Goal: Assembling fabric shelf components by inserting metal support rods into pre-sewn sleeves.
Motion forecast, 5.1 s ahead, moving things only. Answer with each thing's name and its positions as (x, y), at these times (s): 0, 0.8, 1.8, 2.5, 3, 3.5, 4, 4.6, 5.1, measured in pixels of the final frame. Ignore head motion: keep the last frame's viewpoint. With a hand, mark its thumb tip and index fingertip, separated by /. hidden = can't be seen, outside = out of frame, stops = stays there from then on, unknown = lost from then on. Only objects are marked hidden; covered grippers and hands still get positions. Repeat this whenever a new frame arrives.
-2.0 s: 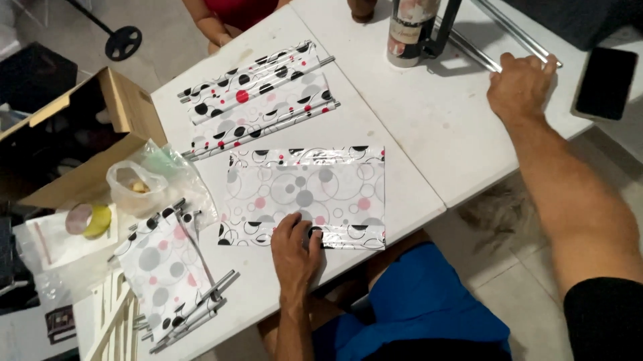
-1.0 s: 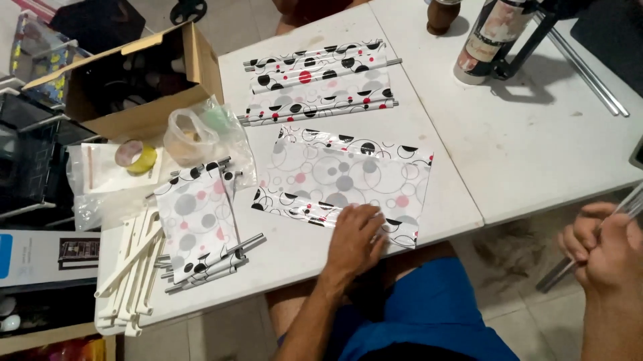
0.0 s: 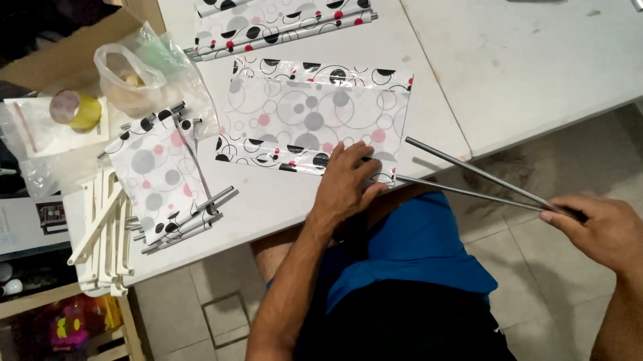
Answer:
circle-patterned fabric panel: (313, 120) (316, 121) (335, 123) (328, 124) (318, 128) (322, 128) (315, 128) stops
metal support rod: (482, 197) (477, 196) (418, 185) (336, 162) (321, 166) (315, 163) (294, 163) stops
metal support rod: (494, 178) (489, 177) (371, 144) (397, 110) (385, 124) (368, 132) (530, 150) (532, 150) (536, 145)
left hand: (385, 187)/(377, 169) (384, 184)/(376, 172) (380, 181)/(388, 177) (400, 177)/(399, 176) (384, 176)/(387, 176) (396, 195)/(388, 187) (397, 117)/(409, 97) (409, 103)/(417, 98) (406, 106)/(418, 105)
right hand: (544, 214)/(550, 211) (541, 210)/(546, 210) (418, 193)/(417, 182) (433, 180)/(434, 170) (427, 186)/(429, 172) (417, 191)/(421, 178) (558, 176)/(560, 166) (570, 169)/(571, 161) (577, 162)/(576, 157)

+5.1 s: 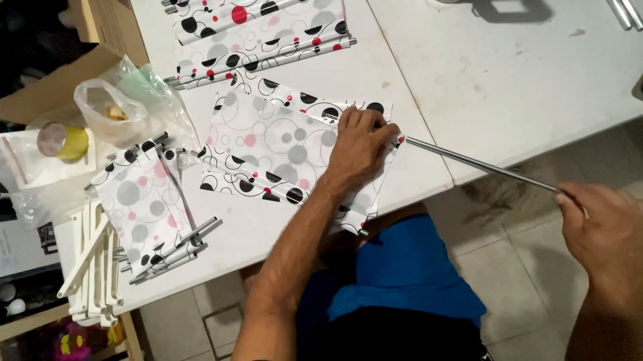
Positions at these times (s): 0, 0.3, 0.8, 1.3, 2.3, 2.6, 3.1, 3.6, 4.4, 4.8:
metal support rod: (517, 175) (517, 174) (521, 174) (513, 172) (506, 165) (503, 152) (498, 129) stops
left hand: (385, 138)/(396, 136) (386, 138)/(397, 130) (390, 140)/(394, 126) (394, 142)/(393, 125) (398, 150)/(392, 125) (400, 151)/(393, 126) (402, 152)/(389, 131) (400, 153)/(391, 129) (399, 150)/(392, 128) (389, 141)/(389, 135)
right hand: (561, 192)/(560, 187) (555, 190)/(556, 183) (563, 192)/(565, 185) (547, 188)/(549, 179) (544, 179)/(545, 169) (553, 156)/(554, 149) (548, 126)/(548, 122) (545, 124)/(547, 119) (546, 120)/(549, 112) (542, 123)/(549, 112)

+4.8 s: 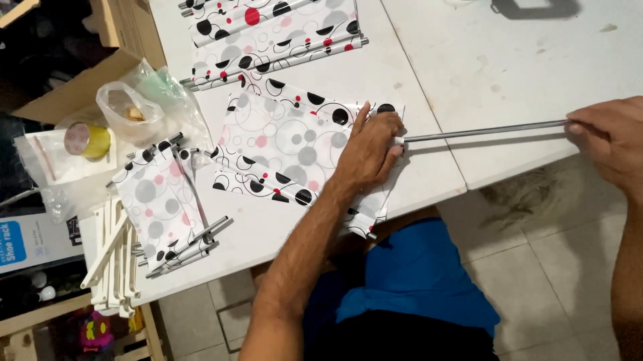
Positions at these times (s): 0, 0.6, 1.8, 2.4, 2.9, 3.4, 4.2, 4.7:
circle-patterned fabric panel: (308, 155) (300, 161) (311, 174) (322, 176) (348, 166) (338, 170) (261, 25) (245, 27)
metal support rod: (514, 127) (523, 167) (515, 182) (442, 138) (367, 123) (371, 107) hidden hidden
left hand: (397, 145)/(398, 139) (398, 138)/(396, 145) (406, 150)/(412, 158) (402, 136)/(401, 139) (447, 143)/(444, 143) (337, 201)/(333, 197) (305, 215)/(294, 208) (311, 216)/(304, 207)
right hand: (564, 127)/(572, 115) (570, 180)/(568, 169) (492, 181)/(487, 171) (588, 175)/(591, 166) (484, 122)/(472, 117) (448, 146)/(452, 117) outside (343, 99)/(338, 79)

